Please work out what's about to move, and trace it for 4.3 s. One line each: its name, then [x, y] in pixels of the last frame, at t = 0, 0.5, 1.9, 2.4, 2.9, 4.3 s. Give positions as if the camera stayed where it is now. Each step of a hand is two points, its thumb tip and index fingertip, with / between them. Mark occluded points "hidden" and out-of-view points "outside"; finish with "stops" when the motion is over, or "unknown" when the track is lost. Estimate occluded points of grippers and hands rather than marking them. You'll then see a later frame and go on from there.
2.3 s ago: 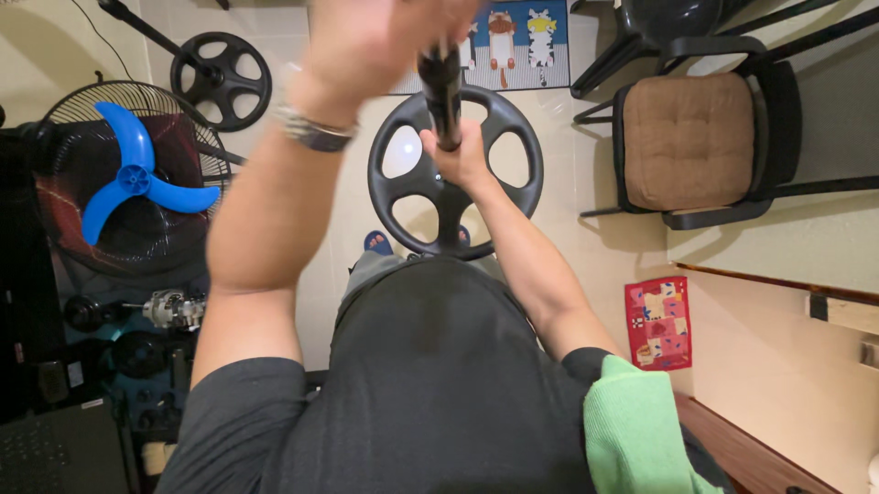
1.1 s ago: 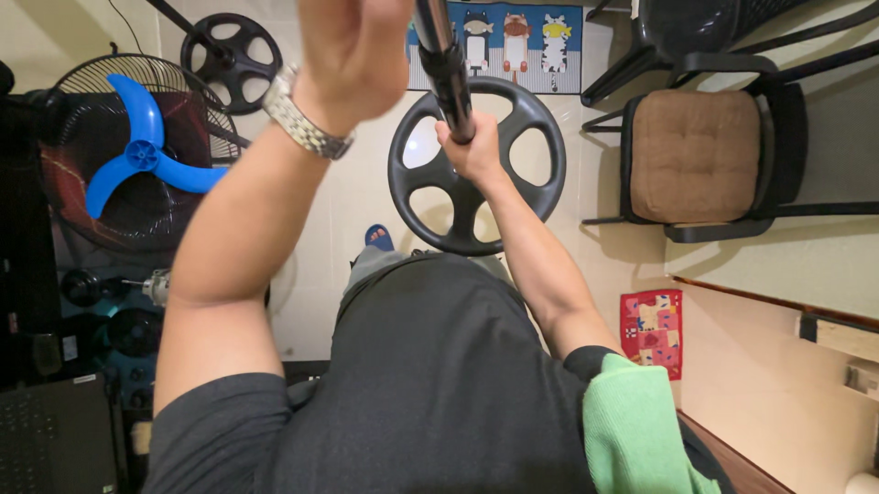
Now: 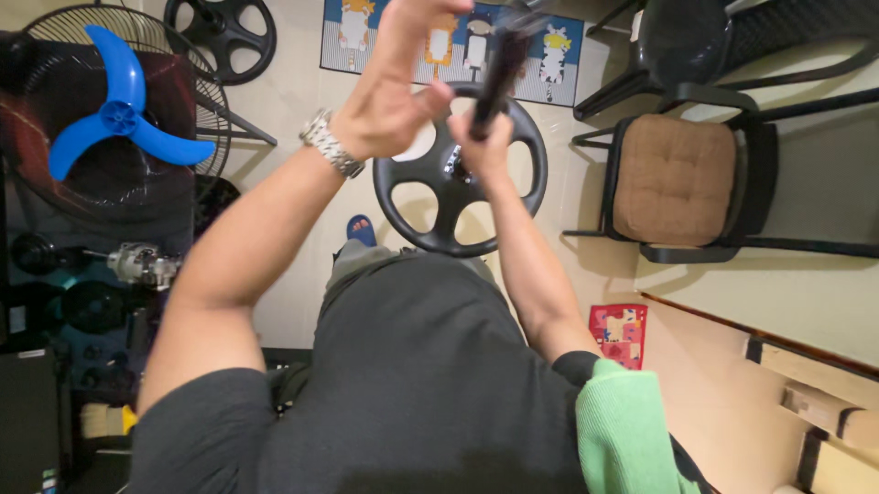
black fan stand with round base and pole: [470, 151] [510, 110] [554, 33] [556, 46] outside outside
left hand: [440, 85]/[453, 5] [365, 103]/[340, 55] [467, 35]/[471, 19] [472, 79]/[501, 40] [270, 234]/[274, 229] [72, 322]/[76, 322]
right hand: [455, 114]/[468, 123] [596, 43]/[608, 52] [548, 165]/[529, 123] [555, 77]/[529, 24] outside outside

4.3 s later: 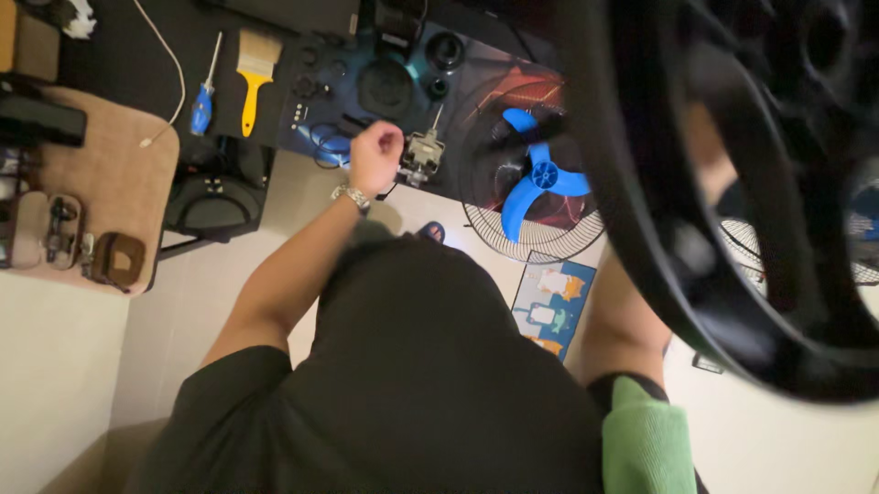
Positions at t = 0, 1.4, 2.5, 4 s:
black fan stand with round base and pole: [769, 123] [562, 8] outside outside
blue-handled screwdriver: [206, 92] [206, 92] [205, 75] [531, 145]
left hand: [400, 135]/[399, 136] outside [212, 98]/[200, 90] [578, 204]/[629, 115]
right hand: [740, 109]/[692, 79] [578, 71]/[541, 58] [509, 183]/[578, 114] [596, 189]/[628, 132]

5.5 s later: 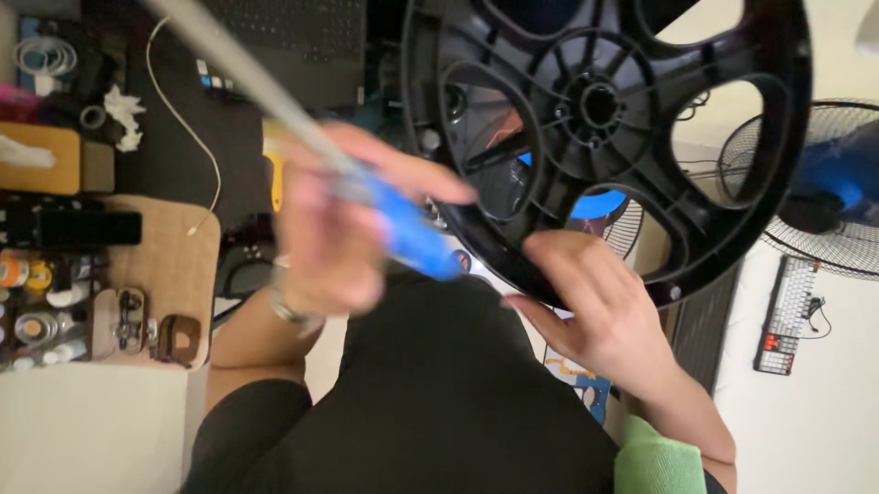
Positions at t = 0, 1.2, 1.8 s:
black fan stand with round base and pole: [597, 107] [563, 104] [563, 105]
blue-handled screwdriver: [343, 172] [804, 158] [655, 67]
left hand: [359, 209]/[368, 169] [353, 49]/outside [357, 100]/[350, 38]
right hand: [508, 298]/[534, 240] [821, 237]/[837, 188] [730, 27]/[743, 46]

